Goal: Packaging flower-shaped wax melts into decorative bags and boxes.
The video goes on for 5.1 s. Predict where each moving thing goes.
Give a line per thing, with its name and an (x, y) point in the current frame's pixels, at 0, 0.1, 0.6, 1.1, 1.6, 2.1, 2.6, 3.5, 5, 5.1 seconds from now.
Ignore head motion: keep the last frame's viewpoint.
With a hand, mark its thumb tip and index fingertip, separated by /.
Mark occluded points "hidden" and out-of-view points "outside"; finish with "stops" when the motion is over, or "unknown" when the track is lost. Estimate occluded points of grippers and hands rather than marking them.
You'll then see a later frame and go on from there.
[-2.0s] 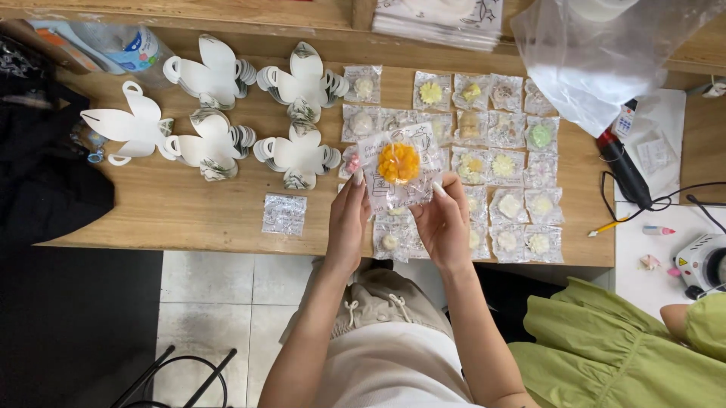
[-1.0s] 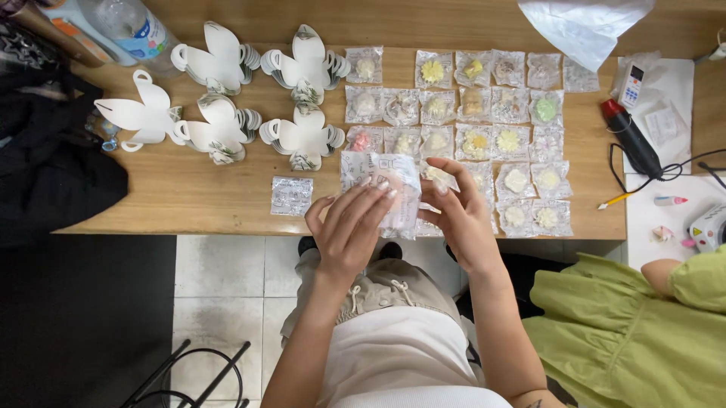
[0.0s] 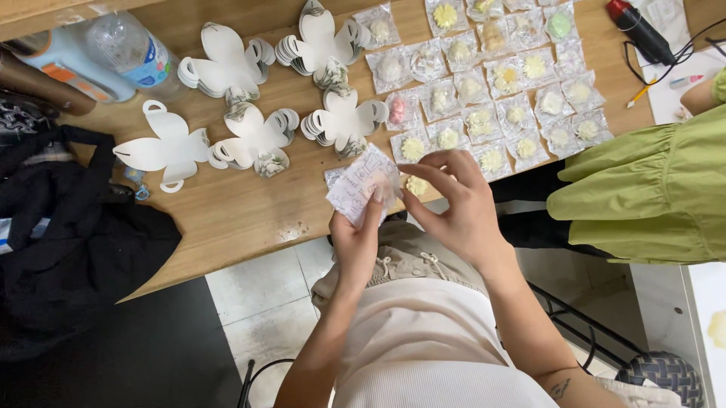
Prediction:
orange flower wax melt: (377, 186) (380, 182) (396, 170) (410, 160) (412, 146) (394, 149) (418, 161) (486, 68) outside outside
small printed plastic bag: (364, 185) (367, 183) (386, 171) (390, 174) (389, 172) (389, 160) (405, 163) (348, 206) (370, 197) (360, 184)
left hand: (376, 198)/(374, 183) (382, 196)/(378, 181) (400, 183)/(394, 167) (394, 183)/(395, 168) (349, 172)/(386, 173) (364, 155)/(373, 139) (384, 150)/(395, 124) (315, 218)/(312, 200) (364, 227)/(348, 221) (357, 210)/(348, 199)
right hand: (406, 195)/(404, 167) (403, 193)/(403, 168) (416, 171)/(419, 157) (446, 154)/(437, 149) (415, 182)/(403, 166) (437, 183)/(445, 170) (420, 189)/(408, 173) (486, 79)/(490, 76) (419, 170)/(419, 184) (394, 187)/(394, 194)

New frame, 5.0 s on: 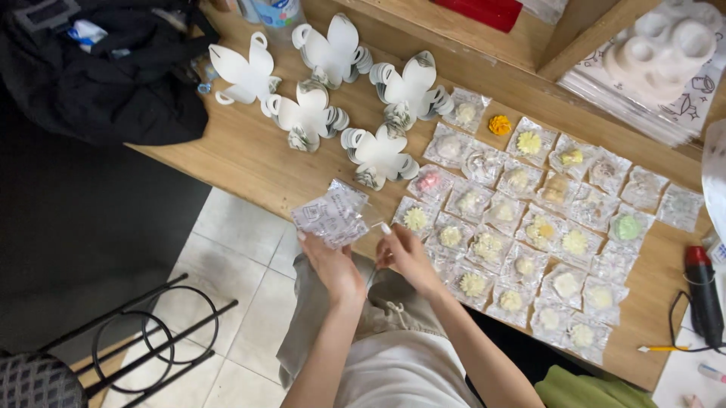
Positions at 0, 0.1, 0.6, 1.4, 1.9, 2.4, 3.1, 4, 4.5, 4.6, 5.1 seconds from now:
small printed plastic bag: (332, 219) (335, 204) (337, 201) (352, 202) (365, 204) (358, 207) (351, 203) (349, 223) (321, 233) (322, 239) (320, 247)
left hand: (303, 235)/(303, 222) (311, 219)/(318, 207) (324, 186)/(338, 171) (347, 163)/(348, 177) (353, 174)/(333, 174) (352, 188)/(359, 171) (348, 171)/(347, 164) (346, 205)/(358, 191) (320, 223)/(333, 201) (320, 227)/(335, 210) (322, 218)/(323, 226)
right hand: (388, 232)/(382, 244) (359, 228)/(357, 234) (348, 212)/(357, 213) (396, 197)/(386, 209) (420, 203)/(406, 219) (386, 216)/(412, 195) (382, 202)/(391, 201) (369, 215)/(376, 237) (352, 231)/(352, 238) (351, 230)/(351, 233) (341, 239)/(340, 238)

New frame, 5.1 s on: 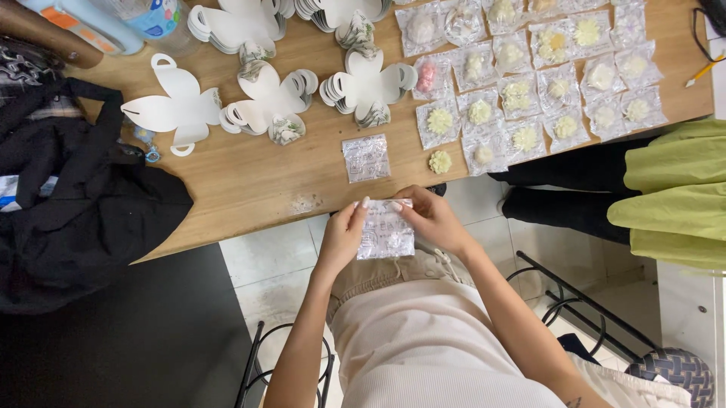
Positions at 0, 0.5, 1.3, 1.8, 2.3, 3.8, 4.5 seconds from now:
small printed plastic bag: (385, 229) (380, 217) (382, 221) (370, 205) (357, 166) (359, 172) (380, 174)
small printed plastic bag: (365, 159) (365, 159) (365, 159) (365, 159) hidden (355, 167) (396, 173)
left hand: (366, 205)/(368, 211) (362, 200)/(362, 215) (376, 211)/(379, 212) (360, 198)/(361, 196) (318, 199)/(314, 190) (374, 192)/(362, 160) (366, 160)/(347, 138)
right hand: (398, 209)/(395, 208) (396, 207)/(395, 213) (402, 210)/(401, 216) (392, 196)/(393, 205) (378, 156)/(376, 160) (373, 162)/(380, 156) (405, 165)/(406, 165)

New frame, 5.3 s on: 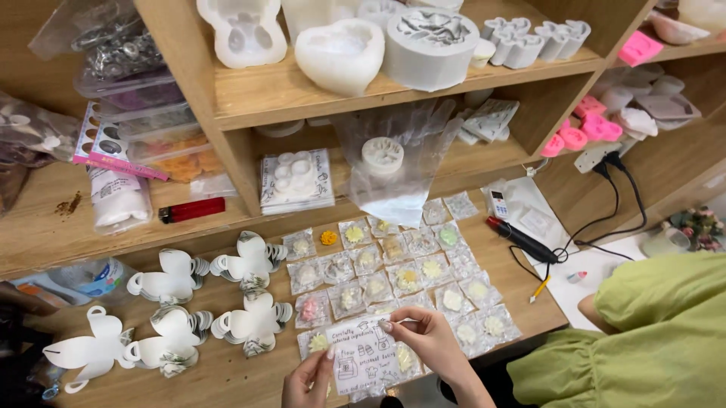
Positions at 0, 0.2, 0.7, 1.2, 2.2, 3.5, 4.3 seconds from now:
small printed plastic bag: (364, 355) (363, 351) (360, 331) (339, 324) (331, 328) (348, 333) (361, 313)
small printed plastic bag: (364, 355) (363, 351) (360, 330) (339, 323) (331, 327) (347, 333) (361, 312)
small round white silicone mold: (382, 156) (382, 156) (382, 156) (381, 149) (414, 131) (441, 103) (441, 103)
large clear plastic bag: (391, 168) (391, 168) (391, 168) (392, 166) (425, 152) (460, 115) (460, 115)
left hand: (330, 359)/(333, 352) (333, 364)/(331, 356) (334, 348)/(332, 343) (317, 335)/(316, 330) (309, 342)/(308, 338) (327, 349)/(325, 346) (335, 327)/(333, 322)
right hand: (389, 327)/(387, 325) (413, 311)/(405, 296) (428, 140)/(482, 113) (385, 154)/(442, 95) (419, 126)/(416, 111) (333, 207)/(296, 155) (327, 203)/(299, 150)

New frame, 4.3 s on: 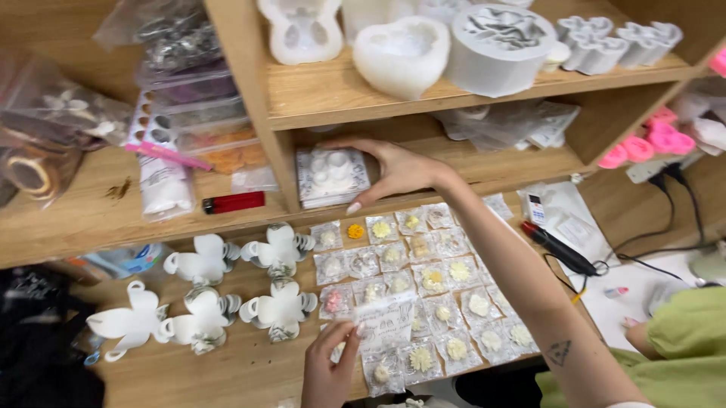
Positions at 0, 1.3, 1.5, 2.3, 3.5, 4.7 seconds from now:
small printed plastic bag: (385, 323) (451, 163) (451, 163) (451, 163) (451, 163) hidden
flat gray silicone mold: (551, 122) (589, 108) (614, 104) (433, 152) (436, 153) hidden
pale yellow flower wax melt: (350, 372) (350, 372) (350, 372) (350, 372) (350, 372) (359, 385)
left hand: (357, 334)/(355, 328) (400, 154)/(388, 157) (401, 155)/(389, 160) (400, 162)/(393, 156) (393, 176)/(397, 146) (355, 393)/(341, 379)
right hand: (354, 209)/(326, 150) (588, 114)/(597, 110) (613, 112)/(626, 109) (443, 148)/(452, 143) (445, 145)/(451, 127) (421, 353)/(419, 333)

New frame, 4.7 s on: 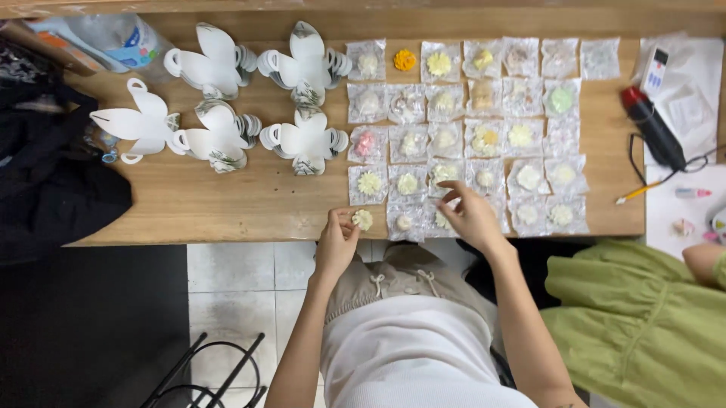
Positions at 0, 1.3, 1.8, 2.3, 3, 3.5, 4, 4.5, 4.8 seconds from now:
pale yellow flower wax melt: (362, 219) (365, 218) (385, 214) stops
left hand: (361, 226)/(349, 211) (363, 218)/(364, 217) (593, 273)/(560, 290) (672, 316)/(613, 333) (370, 205)/(385, 204) (393, 202)/(398, 188) (372, 215)/(372, 200) (364, 242)/(363, 227) (396, 240)/(398, 226)
right hand: (438, 204)/(440, 185) (386, 246)/(389, 219) (457, 209)/(457, 199) (465, 199)/(463, 189) (470, 201)/(465, 201) (499, 192)/(495, 183) (525, 150)/(521, 155) (514, 115)/(516, 124) (524, 114)/(526, 117)

